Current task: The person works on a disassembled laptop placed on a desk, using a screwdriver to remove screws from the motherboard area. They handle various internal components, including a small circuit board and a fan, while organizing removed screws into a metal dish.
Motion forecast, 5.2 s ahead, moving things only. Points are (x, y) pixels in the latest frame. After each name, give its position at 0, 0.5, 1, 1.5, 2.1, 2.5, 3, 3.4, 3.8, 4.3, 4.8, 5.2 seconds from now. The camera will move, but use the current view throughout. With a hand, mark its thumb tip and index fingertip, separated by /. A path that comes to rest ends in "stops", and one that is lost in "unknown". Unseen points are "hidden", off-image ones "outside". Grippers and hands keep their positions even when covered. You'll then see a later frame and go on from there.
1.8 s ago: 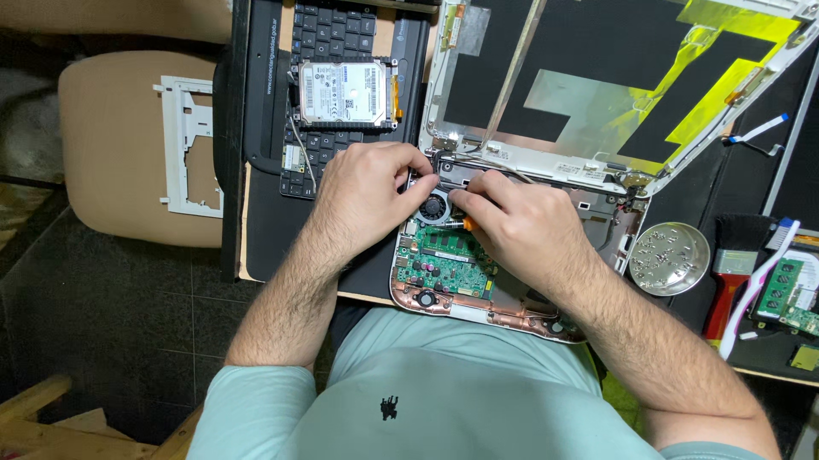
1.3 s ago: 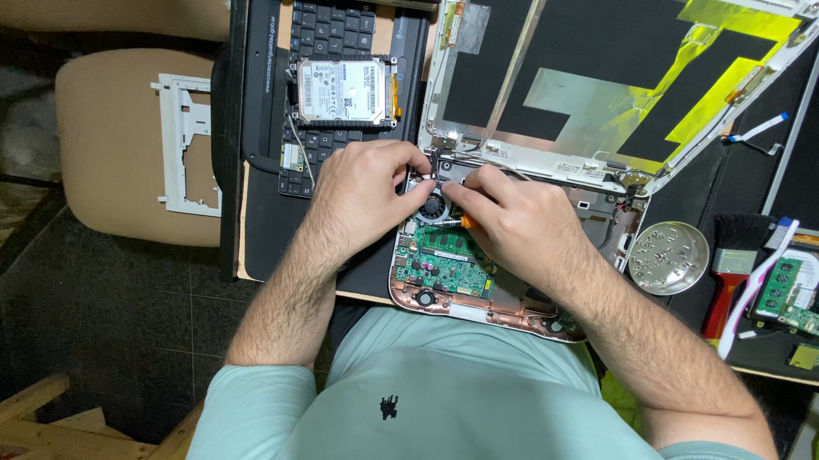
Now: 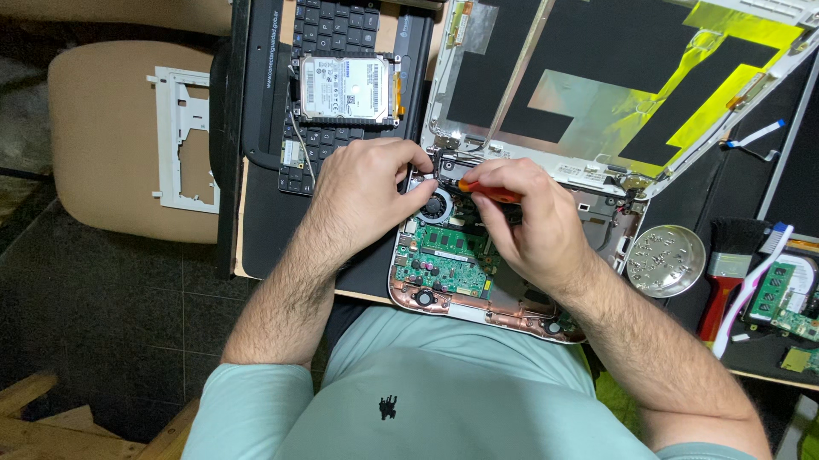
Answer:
orange-handled screwdriver: (486, 190) (485, 191) (484, 192) (487, 191) (486, 191) (485, 192) (543, 204) (504, 203) (496, 207) (478, 211) (480, 205) (480, 204)
left hand: (423, 181)/(424, 172) (424, 182)/(426, 169) (422, 184)/(427, 169) (423, 183)/(427, 168) (424, 183)/(428, 170) (424, 183)/(428, 168) (425, 182)/(429, 169) (425, 182)/(425, 169) (424, 182)/(423, 170) (426, 179)/(425, 169) (435, 187)/(434, 181) (442, 205)/(434, 200)
right hand: (472, 188)/(480, 177) (471, 191)/(478, 181) (470, 189)/(475, 181) (473, 190)/(483, 183) (472, 188)/(480, 183) (472, 188)/(478, 184) (522, 202)/(538, 179) (493, 202)/(488, 186) (498, 210)/(492, 194) (493, 212)/(495, 211) (491, 211)/(493, 203) (492, 208)/(493, 203)

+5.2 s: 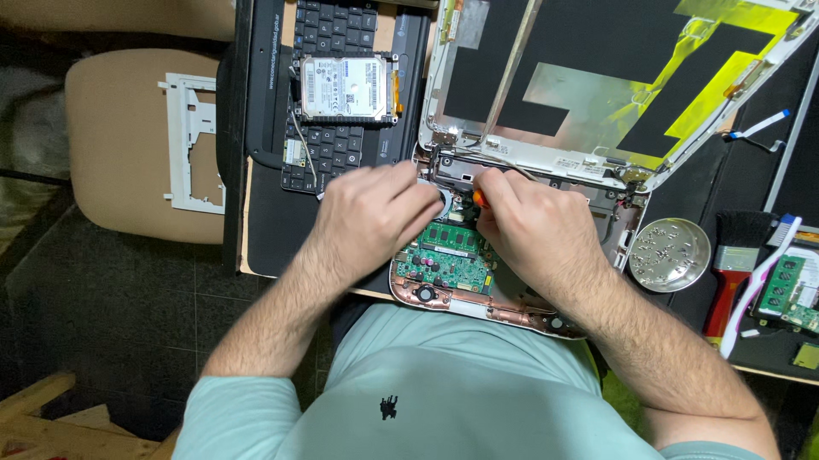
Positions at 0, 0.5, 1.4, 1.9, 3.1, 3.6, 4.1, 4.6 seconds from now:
orange-handled screwdriver: (479, 198) (478, 199) (479, 198) (479, 199) (460, 209) stops
left hand: (440, 200)/(433, 195) (450, 226)/(437, 191) (458, 222)/(447, 191) (449, 221)/(443, 186) (440, 219)/(438, 184) (436, 215)/(436, 188) (434, 214)/(434, 189) (441, 214)/(441, 183)
right hand: (491, 203)/(491, 197) (490, 209)/(494, 198) (490, 206)/(492, 194) (493, 206)/(495, 199) (472, 210)/(461, 197) (473, 216)/(459, 196) (471, 206)/(462, 191) (471, 209)/(460, 192)

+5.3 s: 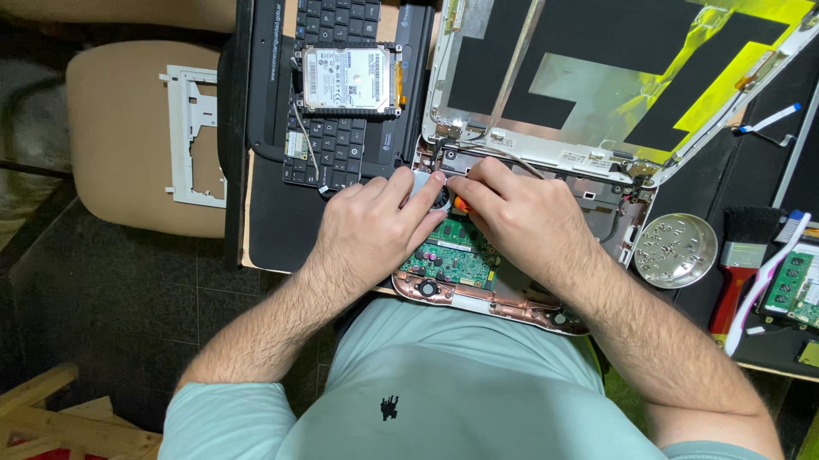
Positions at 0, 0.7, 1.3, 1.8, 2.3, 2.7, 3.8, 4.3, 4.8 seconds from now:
orange-handled screwdriver: (461, 204) (467, 195) (466, 190) (490, 211) (524, 199) (547, 227) (539, 220) (568, 245) (639, 292)
left hand: (441, 209)/(439, 178) (446, 195)/(437, 162) (451, 199)/(440, 159) (444, 204)/(436, 177) (461, 208)/(449, 186) (468, 216)/(449, 188) (505, 235)/(498, 201) (499, 242)/(492, 212) (425, 235)/(413, 253)
right hand: (473, 201)/(459, 188) (478, 197)/(459, 160) (478, 194)/(458, 148) (497, 217)/(486, 194) (526, 208)/(519, 185) (553, 231)/(550, 220) (538, 219)/(537, 214) (562, 252)/(562, 230) (620, 301)/(641, 291)

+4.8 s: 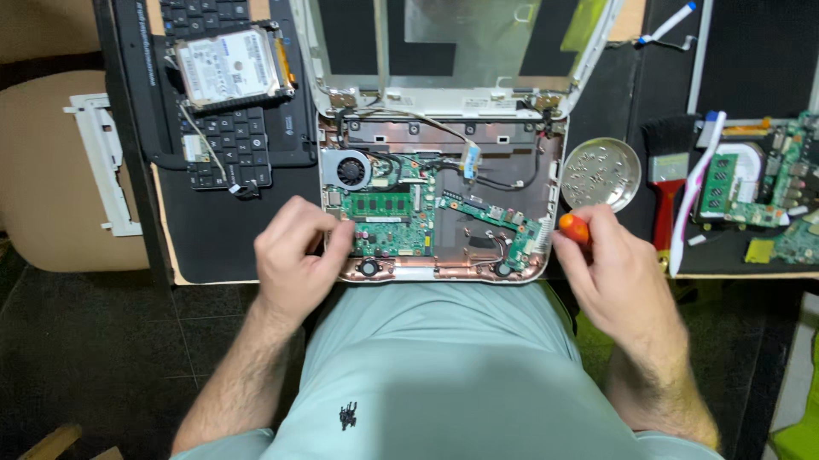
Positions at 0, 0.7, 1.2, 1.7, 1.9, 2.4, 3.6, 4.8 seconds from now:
orange-handled screwdriver: (573, 229) (516, 240) (577, 247) (582, 245) (581, 244) (593, 277) (599, 278) (576, 268)
L-shaped green circuit board: (499, 218) (483, 212) (509, 213) (531, 202) (533, 201) (518, 201) (545, 200) (544, 204)
left hand: (345, 217)/(338, 237) (340, 213)/(335, 206) (484, 294)/(478, 252) (514, 275)/(515, 243) (507, 268)/(510, 243) (508, 251)/(505, 232) (530, 233)/(528, 226) (490, 250)/(490, 236)
right hand: (557, 241)/(576, 227) (504, 231)/(520, 230) (509, 245)/(557, 261) (516, 230)/(566, 247) (517, 230)/(566, 245) (549, 244)/(586, 283) (557, 244)/(590, 286) (541, 261)/(577, 266)

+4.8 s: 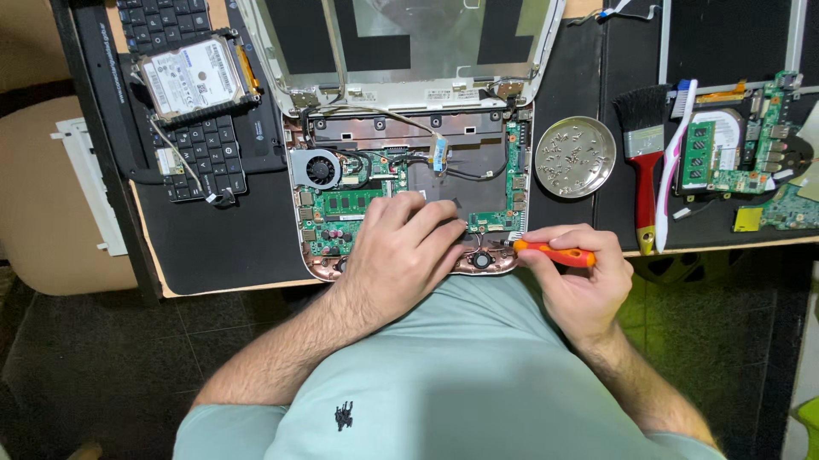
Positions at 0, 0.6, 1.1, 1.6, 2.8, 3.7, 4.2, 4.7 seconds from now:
orange-handled screwdriver: (550, 252) (527, 250) (529, 254) (551, 240) (542, 241) stops
left hand: (463, 239)/(462, 226) (464, 233)/(468, 223) (468, 242)/(466, 231) (479, 237)/(457, 243) (475, 224)/(458, 235) (468, 226)/(458, 229) stops
right hand: (516, 247)/(552, 249) (502, 247)/(532, 248) (501, 252)/(532, 257) (526, 238)/(577, 230) (520, 237)/(554, 240) (517, 240)/(552, 245) stops

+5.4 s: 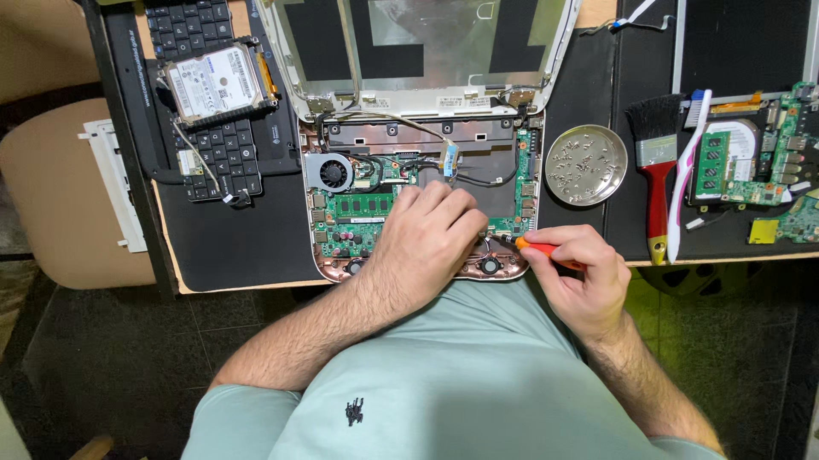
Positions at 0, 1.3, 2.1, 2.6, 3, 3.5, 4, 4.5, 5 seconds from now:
orange-handled screwdriver: (544, 250) (557, 250) (594, 252) (659, 202) (635, 189) (630, 185) (629, 185) (630, 184) (665, 178)
left hand: (476, 226)/(471, 230) (483, 232)/(485, 220) stops
right hand: (522, 245)/(553, 254) (526, 241)/(564, 238) (564, 245)/(614, 234) (635, 196)/(722, 181) (610, 181)/(667, 175) (604, 178)/(660, 167) (604, 177)/(658, 168) (606, 174)/(666, 162) (649, 169)/(728, 156)

